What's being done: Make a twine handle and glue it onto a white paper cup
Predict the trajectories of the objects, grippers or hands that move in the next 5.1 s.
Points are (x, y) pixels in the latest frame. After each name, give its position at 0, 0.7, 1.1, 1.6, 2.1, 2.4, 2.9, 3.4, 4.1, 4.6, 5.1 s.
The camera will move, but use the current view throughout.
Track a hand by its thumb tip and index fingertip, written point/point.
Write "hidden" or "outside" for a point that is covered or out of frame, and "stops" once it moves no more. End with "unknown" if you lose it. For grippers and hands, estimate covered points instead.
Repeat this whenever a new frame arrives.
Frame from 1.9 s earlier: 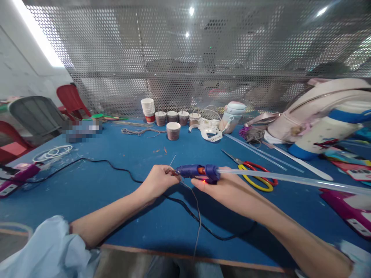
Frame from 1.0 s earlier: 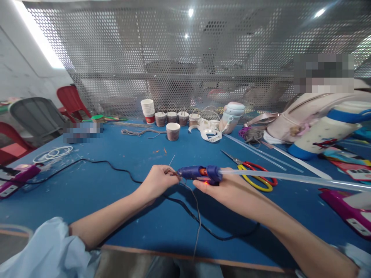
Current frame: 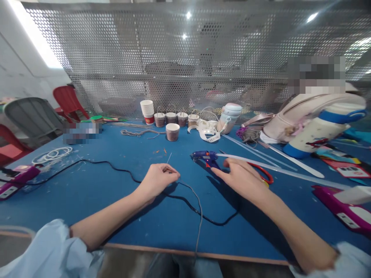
left hand: (179, 176)/(179, 176) (181, 176)/(179, 177) (176, 177)/(171, 171) (179, 169)/(167, 172) (176, 168)/(170, 173) (175, 166)/(172, 174) (177, 168)/(168, 175) (175, 166)/(173, 176) (176, 168)/(173, 177) (179, 169)/(171, 179) (179, 171)/(171, 176)
right hand: (213, 169)/(223, 173) (177, 184)/(177, 173) (186, 170)/(187, 173) (187, 168)/(188, 172) stops

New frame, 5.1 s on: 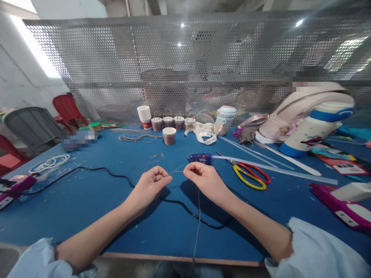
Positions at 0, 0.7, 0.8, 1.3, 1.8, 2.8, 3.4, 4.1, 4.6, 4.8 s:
blue hot glue gun: (202, 158) (202, 158) (202, 158) (202, 158) (202, 158) (202, 158) (202, 158) (202, 158) (206, 161) (210, 168)
twine wound on thin wire: (199, 198) (199, 199) (199, 198) (199, 198) (200, 198) (200, 199) (198, 199) (188, 195) stops
left hand: (175, 174)/(167, 179) (175, 174)/(168, 178) (174, 174)/(167, 180) (174, 172)/(171, 184) (175, 175)/(168, 182) (176, 174)/(172, 182) (175, 166)/(165, 171) (173, 169)/(167, 172) (174, 170)/(170, 173) (175, 171)/(170, 173)
right hand: (184, 170)/(186, 175) (184, 171)/(185, 175) (184, 171)/(185, 175) (185, 170)/(186, 174) (185, 170)/(186, 175) (184, 171)/(184, 175) (183, 173)/(184, 177) (211, 173)/(221, 182) (205, 169)/(205, 178) (203, 175)/(207, 185)

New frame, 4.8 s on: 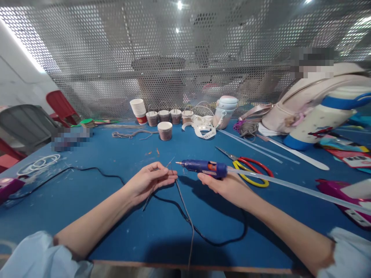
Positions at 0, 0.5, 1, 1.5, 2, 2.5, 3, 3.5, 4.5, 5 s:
blue hot glue gun: (206, 168) (202, 170) (202, 168) (200, 173) (201, 171) (202, 169) (201, 169) (200, 172) (203, 171) (203, 171)
right hand: (199, 174)/(204, 185) (194, 176)/(195, 184) (195, 175)/(195, 184) (194, 179)/(200, 189) (194, 177)/(201, 187) (194, 175)/(201, 185) (194, 176)/(198, 184) (194, 179)/(190, 181) (196, 178)/(192, 181) (194, 176)/(200, 184)

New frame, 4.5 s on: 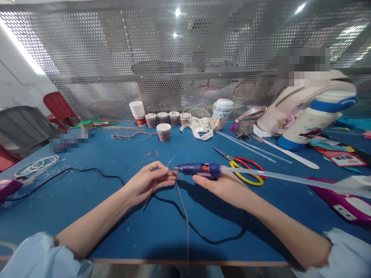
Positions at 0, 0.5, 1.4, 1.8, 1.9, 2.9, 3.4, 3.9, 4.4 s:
blue hot glue gun: (201, 169) (200, 169) (199, 164) (200, 166) (201, 164) (200, 168) (199, 168) (202, 159) (199, 159)
right hand: (194, 176)/(190, 180) (192, 175)/(198, 182) (193, 171)/(203, 180) (193, 173)/(203, 183) (193, 172)/(204, 182) (193, 175)/(200, 185) (193, 176)/(192, 181) (198, 161)/(199, 165) (207, 179)/(215, 188)

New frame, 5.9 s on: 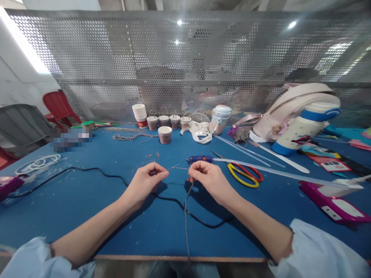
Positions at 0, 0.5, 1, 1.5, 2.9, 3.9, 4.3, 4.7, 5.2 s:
twine wound on thin wire: (186, 198) (187, 198) (187, 198) (187, 198) (187, 199) (187, 199) (187, 200) (187, 200) (174, 200)
left hand: (171, 171)/(164, 175) (172, 171)/(169, 178) (173, 172)/(164, 179) (171, 171)/(169, 180) (174, 175)/(172, 185) (176, 179)/(171, 182) (176, 178)/(171, 184) (175, 177)/(173, 184) (173, 174)/(167, 177)
right hand: (188, 170)/(191, 174) (188, 172)/(191, 174) (188, 173)/(190, 176) (187, 173)/(190, 176) (188, 175)/(189, 178) (187, 176)/(189, 178) (186, 177)/(188, 180) (186, 178)/(187, 180) (187, 185)/(186, 181)

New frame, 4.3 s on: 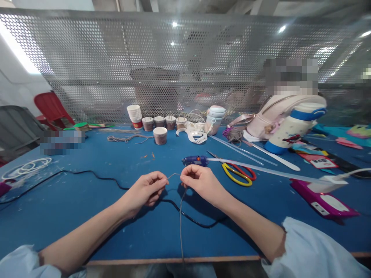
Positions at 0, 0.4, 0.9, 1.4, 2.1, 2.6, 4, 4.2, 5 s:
twine wound on thin wire: (181, 200) (181, 200) (168, 201) (173, 209) (184, 209) (183, 199) (184, 191) (182, 193) (170, 190)
left hand: (170, 179)/(166, 185) (169, 177)/(167, 185) (167, 175)/(162, 178) (169, 173)/(164, 177) (170, 183)/(169, 186) (163, 169)/(162, 169) (158, 167)/(155, 173) (160, 170)/(153, 174) (158, 165)/(150, 170)
right hand: (181, 177)/(182, 180) (180, 178)/(181, 181) (181, 186)/(181, 181) (163, 182)/(165, 181) (174, 174)/(176, 182) (178, 172)/(179, 180) (182, 170)/(183, 177) (179, 172)/(181, 180) (184, 176)/(184, 182)

